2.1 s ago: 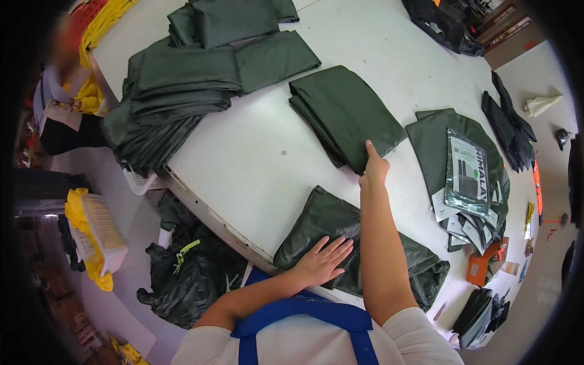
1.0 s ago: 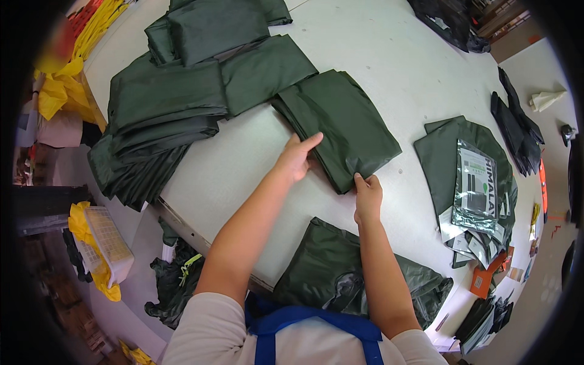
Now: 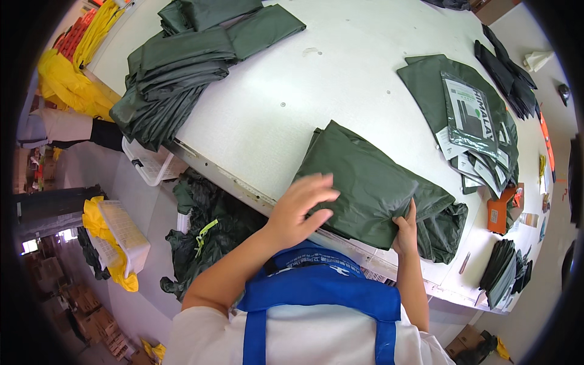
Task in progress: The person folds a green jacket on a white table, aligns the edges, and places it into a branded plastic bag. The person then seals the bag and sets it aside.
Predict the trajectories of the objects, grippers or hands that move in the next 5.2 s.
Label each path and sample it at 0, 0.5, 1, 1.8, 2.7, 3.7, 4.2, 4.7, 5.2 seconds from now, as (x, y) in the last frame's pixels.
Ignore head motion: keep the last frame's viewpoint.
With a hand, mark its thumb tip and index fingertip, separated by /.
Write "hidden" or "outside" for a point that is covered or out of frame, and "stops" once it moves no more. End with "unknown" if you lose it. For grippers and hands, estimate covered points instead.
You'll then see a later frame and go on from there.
green rain jacket: (433, 219) (433, 219) (455, 217) (449, 208) (448, 209) (452, 209) (447, 209) (471, 214) (451, 216)
small thread snips: (464, 263) (464, 263) (464, 263) (464, 263) (463, 261) (412, 226) (442, 237) (436, 244) (436, 244)
left hand: (328, 214)/(334, 201) (356, 221)/(373, 196) (366, 223)/(390, 214) (384, 210)/(400, 200) (413, 211)/(412, 207) (415, 202)/(408, 200) (397, 208)/(406, 208) (423, 168)/(419, 159) (388, 190)/(385, 185)
right hand: (396, 221)/(407, 196) (413, 217)/(425, 202) (476, 238)/(473, 227) (387, 247)/(400, 231) (451, 259)/(462, 260) (409, 226)/(412, 226) (436, 238)/(436, 239) (415, 221)/(430, 215) (421, 225)/(418, 215)

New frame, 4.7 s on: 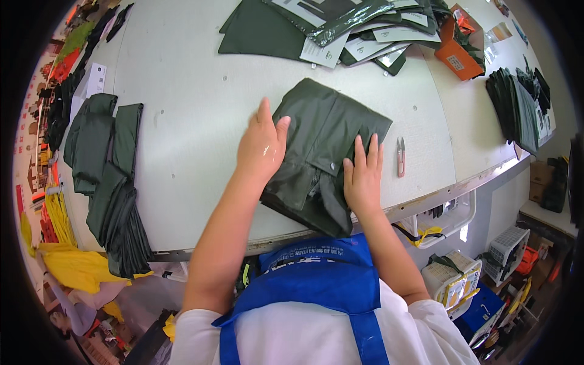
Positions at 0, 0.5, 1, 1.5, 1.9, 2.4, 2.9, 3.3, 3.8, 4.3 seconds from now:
green rain jacket: (321, 151) (319, 165) (314, 177) (372, 162) (382, 154) (354, 136) (356, 143) (358, 140) (285, 177) (298, 193)
green branded bag with clear front: (266, 33) (266, 33) (266, 33) (266, 33) (264, 88) (256, 137) (256, 121) (248, 117) (253, 123) (244, 139)
white printed paper insert: (324, 50) (324, 50) (324, 50) (324, 50) (303, 130) (297, 191) (294, 161) (279, 161) hidden hidden
left hand: (284, 121)/(276, 115) (288, 164)/(291, 155) (315, 198)/(319, 191) (312, 102)/(315, 88) (270, 166)/(270, 144) (299, 209)/(293, 190) (288, 174)/(280, 157) (265, 172)/(258, 156) (262, 183)/(262, 168) (255, 189)/(254, 178)
right hand: (349, 161)/(362, 139) (354, 163)/(353, 147) (311, 235)/(324, 178) (364, 198)/(394, 155) (371, 187)/(400, 138) (352, 162)/(377, 111) (352, 166)/(377, 119) (354, 164)/(378, 117) (330, 191)/(289, 162) (336, 199)/(298, 174)

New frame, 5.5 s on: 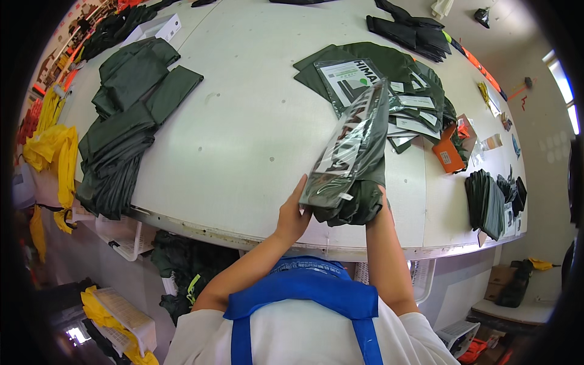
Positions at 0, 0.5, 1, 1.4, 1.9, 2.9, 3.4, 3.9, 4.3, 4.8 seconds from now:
green rain jacket: (347, 208) (345, 213) (326, 216) (324, 221) (337, 226) (324, 240) (322, 238) (313, 235) (299, 223) (277, 197)
green branded bag with clear front: (354, 146) (350, 153) (328, 163) (321, 168) (338, 168) (320, 179) (316, 177) (310, 174) (306, 164) (313, 209)
left hand: (307, 203)/(307, 178) (314, 220)/(320, 215) (298, 209)/(320, 212) (299, 207)/(318, 214) (312, 210)/(321, 206) (311, 224)/(322, 229) (309, 221)/(315, 223) (307, 232)/(298, 211) (288, 227)/(283, 205) (279, 168)/(277, 156)
right hand: (351, 181)/(361, 166) (349, 175)/(362, 159) (328, 172)/(341, 151) (322, 176)/(332, 155) (350, 184)/(353, 173) (311, 181)/(318, 162) (306, 181)/(315, 162) (292, 183)/(303, 162) (291, 190)/(299, 166) (297, 181)/(300, 157)

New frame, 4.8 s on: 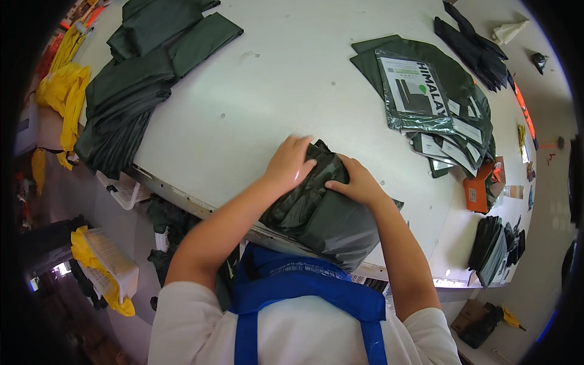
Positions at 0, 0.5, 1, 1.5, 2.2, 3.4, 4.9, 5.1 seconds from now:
green rain jacket: (301, 193) (318, 210) (322, 210) (317, 215) (328, 220) (333, 225) (348, 191) (347, 191)
green branded bag with clear front: (339, 224) (352, 233) (357, 232) (359, 235) (365, 241) (360, 245) (372, 220) (372, 219)
left hand: (312, 162)/(312, 146) (315, 192)/(311, 186) (321, 182)/(332, 192) (325, 206)/(327, 205) (318, 211)/(317, 208) (328, 191)/(328, 185) (315, 214)/(312, 212) (314, 218)/(313, 217)
right hand: (328, 184)/(337, 154) (340, 204)/(338, 165) (352, 211)/(336, 164) (347, 217)/(333, 182) (356, 204)/(346, 179) (351, 202)/(350, 184) (326, 232)/(323, 224) (323, 225)/(321, 219)

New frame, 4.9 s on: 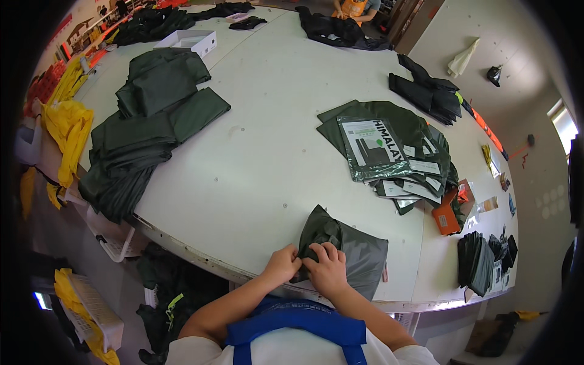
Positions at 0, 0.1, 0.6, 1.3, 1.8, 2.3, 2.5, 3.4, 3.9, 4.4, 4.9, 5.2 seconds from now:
green rain jacket: (324, 235) (323, 235) (322, 234) (324, 238) (317, 239) (316, 244) (318, 243) hidden hidden hidden hidden hidden
green branded bag with clear front: (349, 255) (348, 255) (348, 252) (341, 250) (338, 248) (337, 251) (338, 250) (343, 249) (340, 249) (345, 252) (341, 252) (344, 256)
left hand: (298, 259)/(296, 257) (298, 261)/(297, 260) (302, 263)/(295, 254) (301, 265)/(298, 255) (307, 264)/(311, 246) (307, 258)/(312, 243) (302, 257)/(307, 242) (314, 250)/(314, 242) (306, 249)/(305, 241) (321, 249)/(317, 247) (317, 246)/(315, 242) (318, 243)/(316, 241)
right hand: (310, 270)/(306, 263) (307, 266)/(304, 261) (306, 275)/(302, 261) (309, 267)/(313, 261) (320, 250)/(324, 230) (321, 237)/(322, 230) (325, 234)/(327, 230) (315, 247)/(318, 243) (322, 252)/(319, 236) (317, 256)/(316, 249) (330, 257)/(338, 236) (309, 294)/(305, 289)

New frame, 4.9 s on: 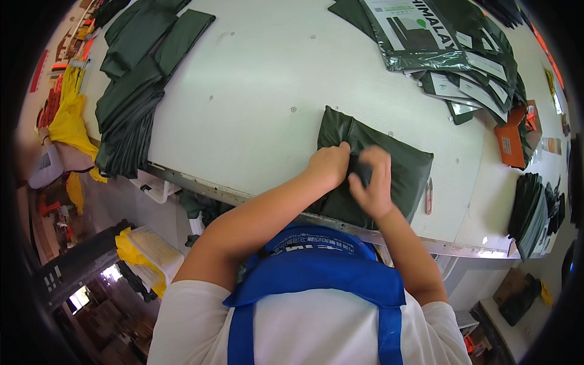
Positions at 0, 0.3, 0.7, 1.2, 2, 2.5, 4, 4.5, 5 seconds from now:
left hand: (341, 160)/(338, 154) (343, 156)/(342, 152) (342, 156)/(337, 152) (337, 161)/(331, 155) (337, 179)/(334, 177) (349, 176)/(346, 174) (343, 174)/(340, 174) (337, 183)/(333, 182) (337, 205)/(343, 197)
right hand: (353, 179)/(361, 151) (326, 225)/(322, 219) (327, 210)/(322, 204) (336, 182)/(340, 174) (345, 182)/(343, 151) (347, 198)/(354, 163) (339, 214)/(341, 203) (344, 185)/(344, 181) (347, 153)/(348, 148)

